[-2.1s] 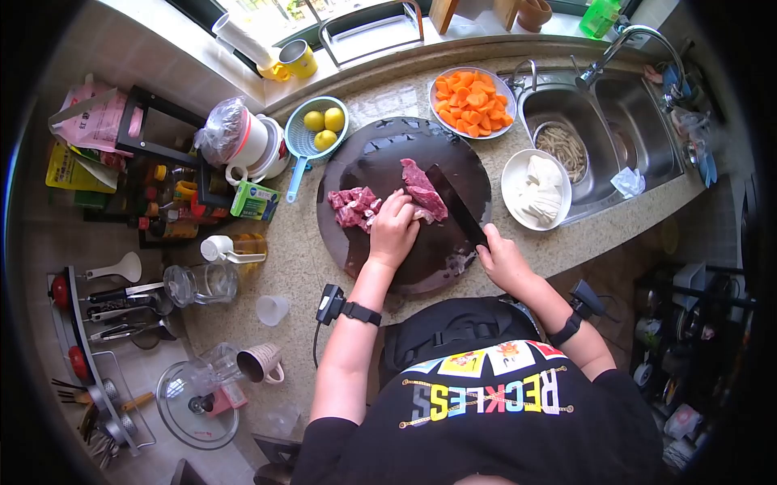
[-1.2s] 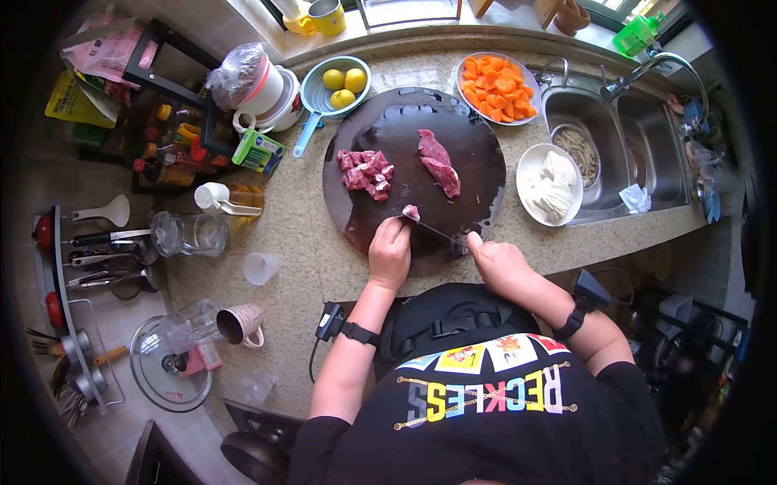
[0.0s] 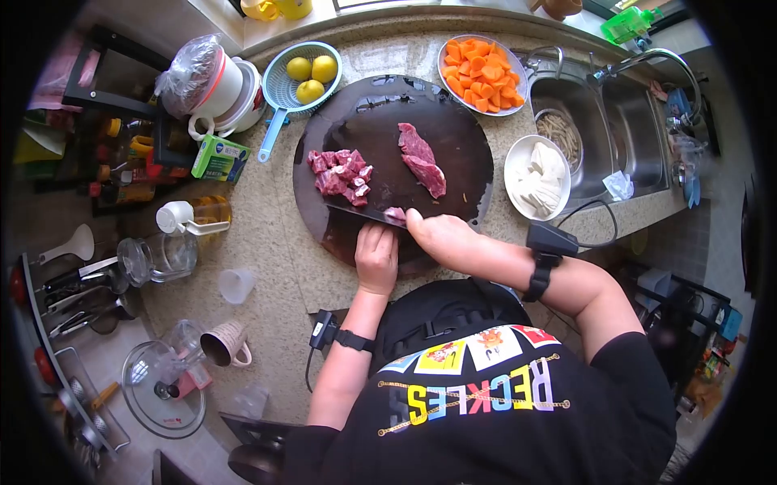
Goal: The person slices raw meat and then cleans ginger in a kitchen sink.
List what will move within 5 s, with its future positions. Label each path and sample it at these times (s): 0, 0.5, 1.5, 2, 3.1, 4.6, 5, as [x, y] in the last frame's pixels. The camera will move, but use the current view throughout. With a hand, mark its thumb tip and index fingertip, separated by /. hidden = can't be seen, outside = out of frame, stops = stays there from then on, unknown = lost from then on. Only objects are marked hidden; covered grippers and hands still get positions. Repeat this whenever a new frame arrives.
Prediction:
black kitchen knife: [370, 216] [369, 218] [400, 223] [398, 230] [356, 219] [372, 235] [381, 229]
strip of raw meat: [391, 218] hidden hidden [388, 225] [368, 219] [382, 231] [388, 232]
right hand: [426, 233]/[422, 220] [424, 234]/[423, 226] [456, 241]/[455, 232] [460, 248]/[456, 238] [410, 238]/[408, 227] [428, 253]/[427, 244] [440, 250]/[435, 240]

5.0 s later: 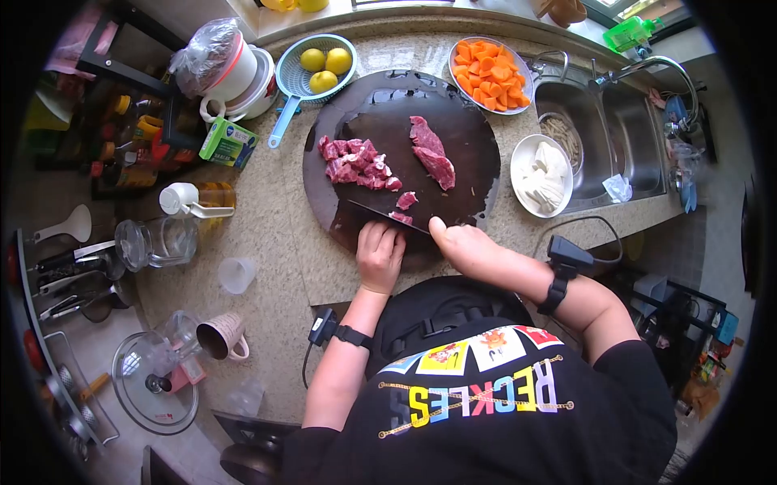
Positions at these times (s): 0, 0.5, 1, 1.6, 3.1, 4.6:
black kitchen knife: [391, 218] [405, 234] [415, 229] [415, 242] [401, 212] [402, 242]
strip of raw meat: [398, 221] [392, 232] [390, 231] [391, 231] [386, 229] [383, 232]
left hand: [399, 233]/[397, 222] [397, 246]/[397, 236] [389, 245]/[386, 235] [387, 241]/[386, 233] [395, 242]/[394, 236] [380, 251]/[382, 242]
right hand: [449, 240]/[445, 230] [465, 258]/[461, 247] [472, 259]/[468, 248] [463, 276]/[464, 265] [450, 239]/[448, 227] [461, 260]/[457, 251]

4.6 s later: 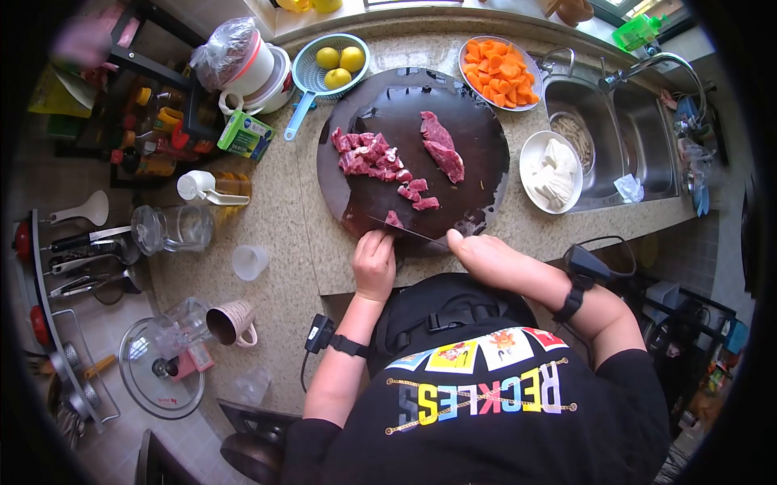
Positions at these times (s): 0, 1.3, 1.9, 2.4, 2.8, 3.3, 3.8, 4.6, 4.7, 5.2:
black kitchen knife: [410, 232] [470, 182] [490, 184] [480, 187] [471, 189] [443, 218] [442, 215] [398, 188] [408, 193] [440, 194]
strip of raw meat: [447, 160] [447, 160] [447, 160] [454, 169] [406, 207] [411, 202] [412, 199] [409, 194] [409, 196] [411, 205]
left hand: [389, 241]/[391, 232] [389, 154]/[383, 145] [406, 144]/[404, 139] [453, 176]/[450, 172] [403, 214]/[391, 207] [415, 213]/[414, 202] [416, 211]/[417, 199] [417, 208]/[416, 200] [416, 207]/[415, 200] [411, 212]/[412, 202]
right hand: [468, 251]/[464, 242] [488, 226]/[498, 217] [505, 224]/[514, 216] unknown

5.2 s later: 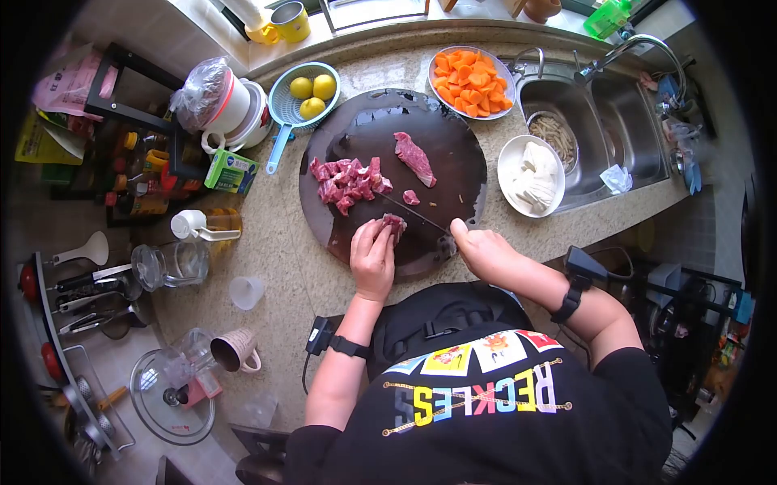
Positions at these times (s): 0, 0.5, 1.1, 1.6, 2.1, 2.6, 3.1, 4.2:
black kitchen knife: [418, 213] [418, 240] [387, 228] [393, 226] [410, 223] [382, 226] [409, 215] [378, 233]
right hand: [469, 244]/[465, 233] [470, 260]/[467, 251] [446, 248]/[441, 237] [454, 249]/[446, 238] [469, 247]/[464, 237] [438, 244]/[435, 235] [459, 239]/[455, 231] [430, 251]/[427, 241]

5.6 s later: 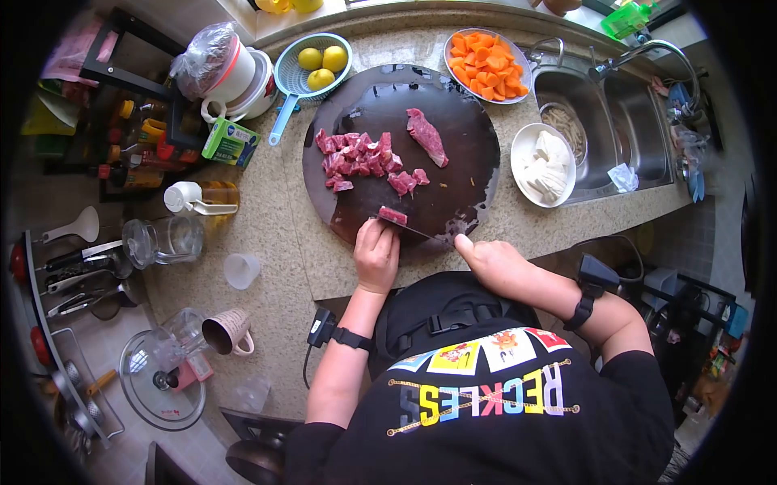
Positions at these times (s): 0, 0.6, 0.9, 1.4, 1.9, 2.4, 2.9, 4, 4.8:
black kitchen knife: [418, 232] [402, 227] [358, 210] [394, 203] [411, 240] [389, 232] [392, 186] [408, 160] [488, 172]
left hand: [394, 231]/[393, 221] [395, 228]/[392, 217] [395, 229]/[391, 218] [381, 237]/[379, 229] [390, 239]/[388, 229] [390, 239]/[387, 232] [380, 241]/[376, 231] [360, 176]/[354, 144] [444, 141]/[437, 125]
right hand: [475, 255]/[470, 243] [454, 248]/[452, 237] [414, 232]/[408, 219] [453, 232]/[449, 219] [465, 260]/[458, 249] [442, 251]/[436, 239] [436, 220]/[443, 209] [439, 203]/[447, 191] [506, 216]/[514, 208]

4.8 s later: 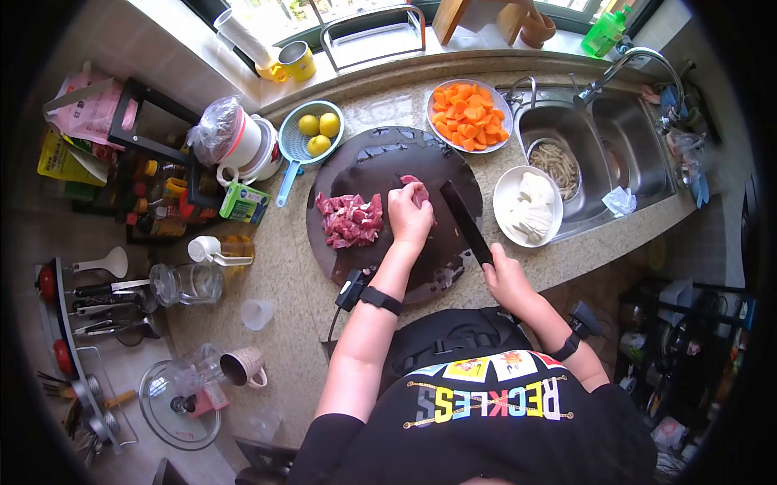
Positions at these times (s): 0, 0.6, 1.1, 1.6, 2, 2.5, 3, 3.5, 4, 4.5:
black kitchen knife: [466, 223] [435, 248] [424, 264] [407, 253] [418, 257] [393, 255] [397, 258] [419, 278] [391, 263] [403, 271]
strip of raw meat: [416, 190] [398, 257] [404, 248] [406, 247] [397, 257] [397, 254] [399, 255] [394, 262] stops
left hand: [425, 197]/[419, 183] [389, 267]/[385, 255] [400, 261]/[403, 251] [400, 261]/[403, 252] [395, 267]/[396, 257] [398, 267]/[397, 258] [398, 266]/[395, 258] [394, 273]/[394, 263] stops
right hand: [485, 262]/[493, 253] [469, 279]/[473, 268] [468, 292]/[464, 281] [454, 285]/[451, 276] [466, 290]/[462, 279] [441, 285]/[438, 277] [443, 286]/[441, 276] [467, 303]/[462, 291] [440, 291]/[438, 283] [450, 294]/[446, 285]

